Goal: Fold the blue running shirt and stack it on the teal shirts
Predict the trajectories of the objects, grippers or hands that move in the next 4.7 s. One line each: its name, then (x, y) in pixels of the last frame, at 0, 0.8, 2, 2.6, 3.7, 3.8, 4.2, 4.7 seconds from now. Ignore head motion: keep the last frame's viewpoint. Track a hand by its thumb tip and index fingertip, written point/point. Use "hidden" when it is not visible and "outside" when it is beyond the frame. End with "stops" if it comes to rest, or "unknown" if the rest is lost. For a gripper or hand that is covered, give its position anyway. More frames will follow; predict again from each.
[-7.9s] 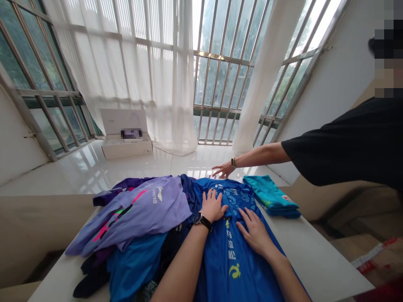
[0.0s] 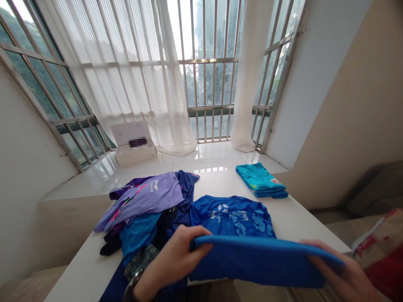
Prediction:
blue running shirt: (242, 245) (233, 229) (233, 224) (220, 198) stops
left hand: (210, 243)/(212, 245) (200, 199)/(200, 199) (228, 245)/(220, 228) (216, 212)/(218, 199) (208, 216)/(211, 215) (209, 224)/(212, 216) (208, 203)/(210, 201) (220, 229)/(218, 224)

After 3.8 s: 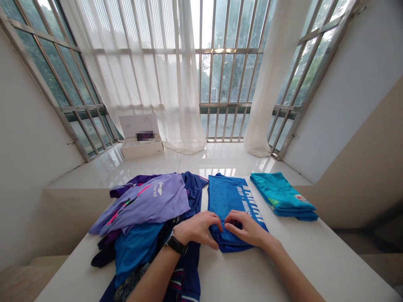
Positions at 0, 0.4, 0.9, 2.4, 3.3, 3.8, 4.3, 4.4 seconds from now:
blue running shirt: (234, 210) (235, 209) (233, 209) (234, 212) (265, 250) (262, 251) (238, 224) (237, 222)
left hand: (219, 245)/(223, 235) (220, 217)/(222, 216) (233, 253)/(230, 245) (240, 249)/(234, 222) (238, 248)/(237, 230) (250, 248)/(234, 225) (237, 226)/(235, 216) (242, 237)/(239, 219)
right hand: (225, 226)/(225, 229) (224, 231)/(226, 227) (229, 212)/(238, 221) (235, 216)/(235, 202) (274, 269)/(275, 260) (283, 271)/(280, 255) (236, 265)/(236, 245) (244, 257)/(239, 243)

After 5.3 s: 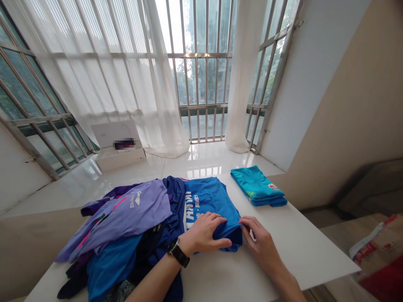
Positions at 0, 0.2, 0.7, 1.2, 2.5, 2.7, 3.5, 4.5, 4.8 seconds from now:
left hand: (230, 243)/(229, 221) (224, 228)/(228, 223) (218, 217)/(219, 226) (221, 227)/(229, 223) (191, 247)/(192, 246) (192, 245)/(194, 246) (191, 246)/(195, 245) (213, 269)/(213, 235) (206, 255)/(205, 250)
right hand: (242, 226)/(238, 224) (240, 222)/(239, 219) (229, 242)/(226, 244) (227, 229)/(230, 236) (204, 253)/(198, 252) (203, 247)/(199, 248) (201, 242)/(199, 244) (220, 257)/(217, 231) (219, 257)/(217, 230)

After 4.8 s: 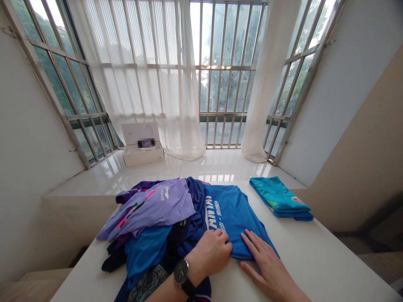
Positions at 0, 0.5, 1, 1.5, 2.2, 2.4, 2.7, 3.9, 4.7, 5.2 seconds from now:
blue running shirt: (235, 219) (231, 212) (234, 212) (232, 210) (228, 211) (228, 211) (229, 212) (233, 214) (230, 213) (234, 222)
left hand: (232, 256)/(230, 251) (224, 231)/(224, 234) (231, 237)/(220, 234) (221, 216)/(216, 223) (214, 212)/(212, 222) (215, 212)/(212, 222) (216, 213)/(212, 221) (218, 217)/(218, 220) (215, 217)/(219, 220) (238, 239)/(242, 240)
right hand: (242, 261)/(240, 234) (252, 243)/(244, 238) (246, 221)/(252, 230) (245, 214)/(250, 224) (244, 211)/(252, 220) (245, 211)/(254, 220) (248, 210)/(259, 221) (254, 210)/(262, 222) (244, 212)/(245, 214) (245, 215)/(245, 213)

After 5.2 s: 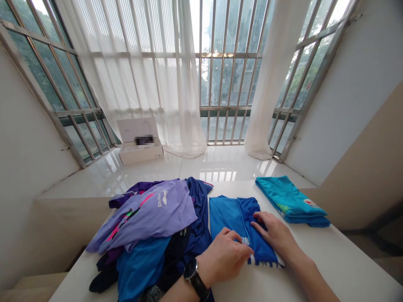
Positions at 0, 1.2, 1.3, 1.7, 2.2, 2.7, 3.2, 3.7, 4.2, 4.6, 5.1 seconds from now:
blue running shirt: (241, 230) (250, 244) (251, 249) (249, 250) (248, 247) (240, 230) (243, 225) (242, 223) (241, 225) (240, 225) (239, 222)
left hand: (246, 253)/(252, 254) (245, 254)/(250, 254) (245, 251)/(250, 250) (241, 250)/(235, 222) (254, 269)/(245, 235) (245, 268)/(242, 253) (235, 244)/(234, 245) (228, 229)/(229, 228) (231, 234)/(230, 230) (223, 251)/(232, 233) (224, 239)/(229, 224)
right hand: (252, 221)/(252, 219) (250, 223)/(253, 227) (250, 226)/(253, 230) (248, 223)/(248, 209) (247, 220)/(249, 205) (250, 236)/(245, 225) (250, 260)/(246, 241) (276, 255)/(257, 235) (263, 248)/(254, 236) (266, 250)/(259, 241) (266, 241)/(261, 236)

